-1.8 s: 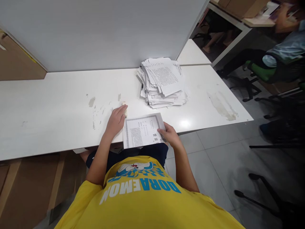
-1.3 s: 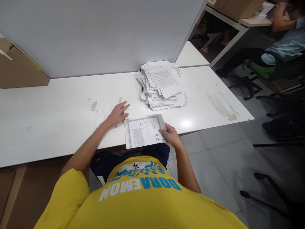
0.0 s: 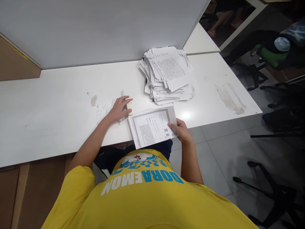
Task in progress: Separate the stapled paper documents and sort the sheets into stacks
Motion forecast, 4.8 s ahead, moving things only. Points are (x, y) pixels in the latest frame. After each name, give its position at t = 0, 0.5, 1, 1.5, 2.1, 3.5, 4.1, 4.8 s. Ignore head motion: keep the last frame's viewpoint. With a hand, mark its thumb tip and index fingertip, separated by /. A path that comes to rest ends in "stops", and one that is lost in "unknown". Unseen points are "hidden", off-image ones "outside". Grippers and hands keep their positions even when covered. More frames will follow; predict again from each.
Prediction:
certificate papers with gray border: (152, 127) (152, 127) (153, 126) (151, 124) (150, 124) (67, 91) stops
small cream stapler: (128, 106) (128, 107) (128, 106) (128, 107) (128, 107) (126, 114) (128, 111) (129, 111)
papers with dense paragraph text: (172, 69) (172, 69) (172, 69) (172, 69) (172, 69) (172, 69) (170, 70) (174, 79)
right hand: (167, 123)/(166, 122) (166, 124)/(165, 122) (167, 123)/(167, 121) (165, 123)/(164, 121) (164, 122)/(163, 119) (85, 87)/(89, 78) (160, 84)/(164, 76) (171, 95)/(172, 86)

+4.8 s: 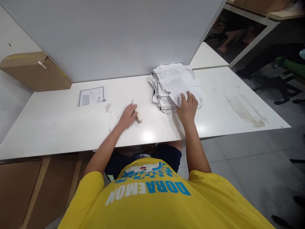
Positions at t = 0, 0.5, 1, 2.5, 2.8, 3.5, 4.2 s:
papers with dense paragraph text: (180, 89) (193, 89) (180, 52) (180, 77) stops
right hand: (178, 104)/(180, 95) (204, 98)/(201, 96) (179, 74)/(174, 69) (176, 85)/(174, 82) unknown

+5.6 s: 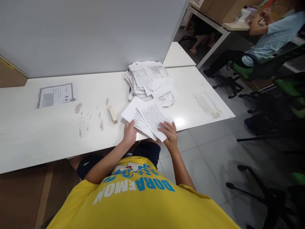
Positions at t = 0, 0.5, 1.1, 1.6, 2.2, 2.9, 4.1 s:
papers with dense paragraph text: (154, 118) (170, 118) (144, 74) (145, 79) stops
papers with title and short text lines: (136, 116) (134, 123) (121, 136) (109, 119) (120, 134) (134, 131) (69, 89)
left hand: (134, 119)/(136, 116) (126, 124)/(125, 121) (113, 139)/(109, 133) (93, 133)/(94, 123) (102, 134)/(101, 126) (111, 124)/(117, 116) (110, 125)/(119, 121)
right hand: (162, 132)/(156, 131) (188, 120)/(187, 114) (145, 90)/(142, 85) (124, 123)/(124, 122) (138, 130)/(138, 131) (147, 128)/(148, 128) (89, 85)/(91, 87)

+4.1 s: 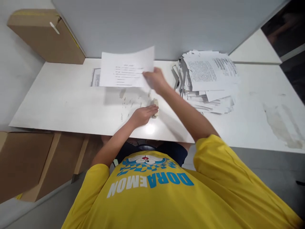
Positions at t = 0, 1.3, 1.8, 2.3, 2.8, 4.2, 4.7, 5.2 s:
small cream stapler: (155, 108) (159, 107) (164, 102) stops
papers with dense paragraph text: (203, 72) (203, 72) (205, 73) (233, 74) (259, 37) (209, 58) (171, 115) (173, 113)
papers with title and short text lines: (127, 69) (106, 74) stops
left hand: (148, 114)/(159, 112) (150, 114)/(160, 113) (151, 114)/(159, 111) (153, 112)/(157, 104) (152, 111)/(157, 105) (149, 110)/(156, 104) (154, 110)/(154, 102) (155, 112)/(152, 108)
right hand: (141, 67)/(140, 70) (165, 67)/(174, 59) (207, 92)/(202, 91) (243, 92)/(239, 84) (286, 55)/(284, 45) (227, 72)/(216, 66) (189, 128)/(184, 125) (195, 119)/(193, 114)

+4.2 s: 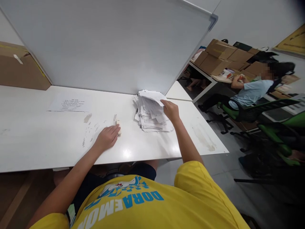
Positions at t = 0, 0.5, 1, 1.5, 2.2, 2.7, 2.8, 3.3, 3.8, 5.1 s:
papers with dense paragraph text: (153, 97) (131, 138) (135, 137) (136, 140) (137, 148) (139, 148) (139, 148) (139, 149) (139, 146) (116, 143)
left hand: (116, 136)/(121, 129) (116, 135)/(118, 127) (119, 137)/(118, 133) (118, 140)/(118, 132) (115, 139)/(116, 130) (113, 140)/(123, 132) (114, 140)/(123, 132) (115, 139)/(123, 132) (115, 140)/(123, 132) (91, 140)/(100, 133)
right hand: (164, 106)/(158, 102) (148, 148)/(142, 145) (151, 140)/(150, 136) (150, 143)/(149, 142) (151, 146)/(150, 146) (152, 146)/(150, 146) (152, 146)/(151, 147) (151, 146)/(151, 146) (152, 144)/(151, 144) (131, 140)/(130, 139)

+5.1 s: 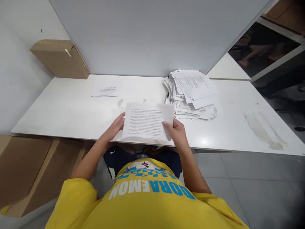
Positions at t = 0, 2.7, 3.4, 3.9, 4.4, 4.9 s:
papers with dense paragraph text: (148, 122) (109, 84) stops
papers with printed list: (198, 85) (196, 83) (198, 86) (198, 90) (197, 131) (186, 117)
right hand: (162, 121)/(161, 120) (196, 99)/(189, 95) (208, 103)/(210, 100) (207, 109)/(208, 105) (202, 139)/(199, 132) (188, 127)/(190, 120)

